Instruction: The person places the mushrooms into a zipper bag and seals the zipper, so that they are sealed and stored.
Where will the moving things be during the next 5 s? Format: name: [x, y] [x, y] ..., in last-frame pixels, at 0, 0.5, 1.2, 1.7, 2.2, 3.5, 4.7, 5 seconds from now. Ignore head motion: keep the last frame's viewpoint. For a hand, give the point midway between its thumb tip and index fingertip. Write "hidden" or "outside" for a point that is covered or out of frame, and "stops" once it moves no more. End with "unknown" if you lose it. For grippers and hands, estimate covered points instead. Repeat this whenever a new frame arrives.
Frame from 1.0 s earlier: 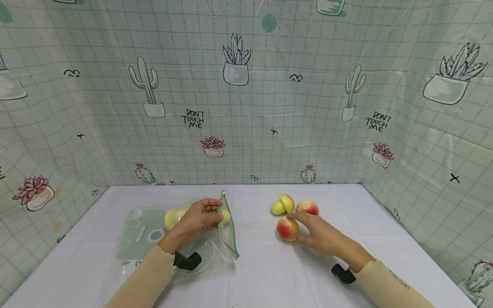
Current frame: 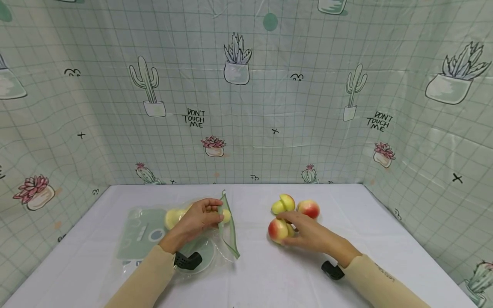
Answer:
yellow toy mushroom with red cap: [280, 230] [272, 227] [250, 218] [242, 221] [236, 228] [230, 230] [223, 232] [220, 233]
right hand: [280, 230] [271, 225] [250, 217] [241, 220] [237, 227] [237, 228] [230, 228] [228, 230]

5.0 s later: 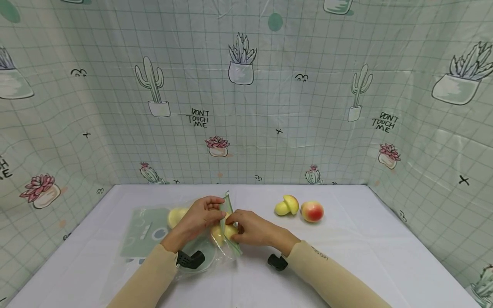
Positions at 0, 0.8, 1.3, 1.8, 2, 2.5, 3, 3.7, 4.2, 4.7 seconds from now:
right hand: [232, 230] [233, 230] [249, 220] [269, 210] [276, 209] [289, 206] [299, 201] [306, 203] [307, 204] [302, 206]

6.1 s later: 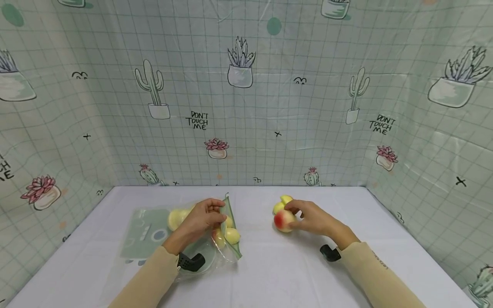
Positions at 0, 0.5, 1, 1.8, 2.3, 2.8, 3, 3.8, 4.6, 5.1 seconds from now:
yellow toy mushroom with red cap: [285, 221] [280, 224] [277, 226] [265, 229] [257, 230] [250, 231] [248, 230] [241, 231] stops
right hand: [287, 217] [281, 221] [278, 224] [266, 228] [257, 228] [252, 229] [251, 229] [242, 229] [248, 228] [246, 229]

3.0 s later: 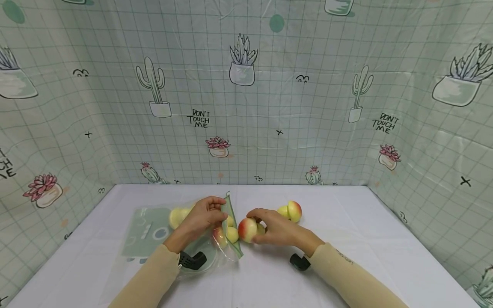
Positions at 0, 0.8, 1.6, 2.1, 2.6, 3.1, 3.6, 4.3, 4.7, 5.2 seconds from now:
yellow toy mushroom with red cap: [250, 229] [242, 230] [240, 229] [240, 230] [237, 229] [234, 231] [228, 233] [222, 234] stops
right hand: [252, 228] [243, 228] [249, 227] [247, 228] [246, 228] [242, 230] [238, 231] [234, 229] [236, 229] [249, 222]

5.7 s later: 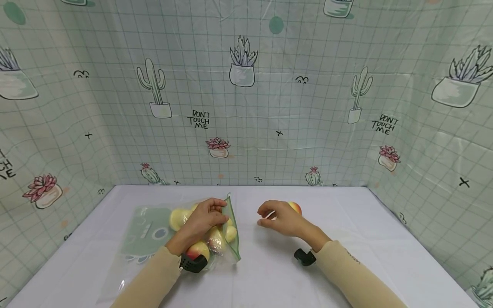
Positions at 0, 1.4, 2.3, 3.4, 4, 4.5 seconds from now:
yellow toy mushroom with red cap: [294, 209] [288, 214] [287, 216] [287, 216] [268, 217] [255, 223]
right hand: [260, 218] [281, 206] [282, 212] [288, 212] [271, 215] [258, 220]

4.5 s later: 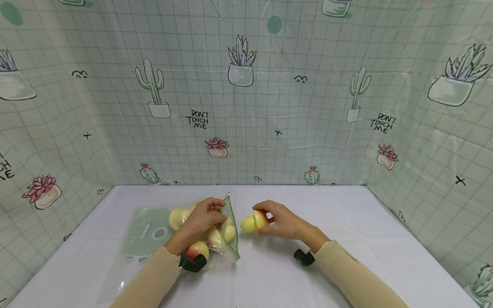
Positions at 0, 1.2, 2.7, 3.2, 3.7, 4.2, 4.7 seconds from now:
yellow toy mushroom with red cap: [255, 222] [244, 226] [231, 225] [230, 226] [225, 228] [223, 229] [217, 236]
right hand: [257, 219] [247, 223] [232, 224] [236, 221] [232, 225] [230, 227] [231, 232]

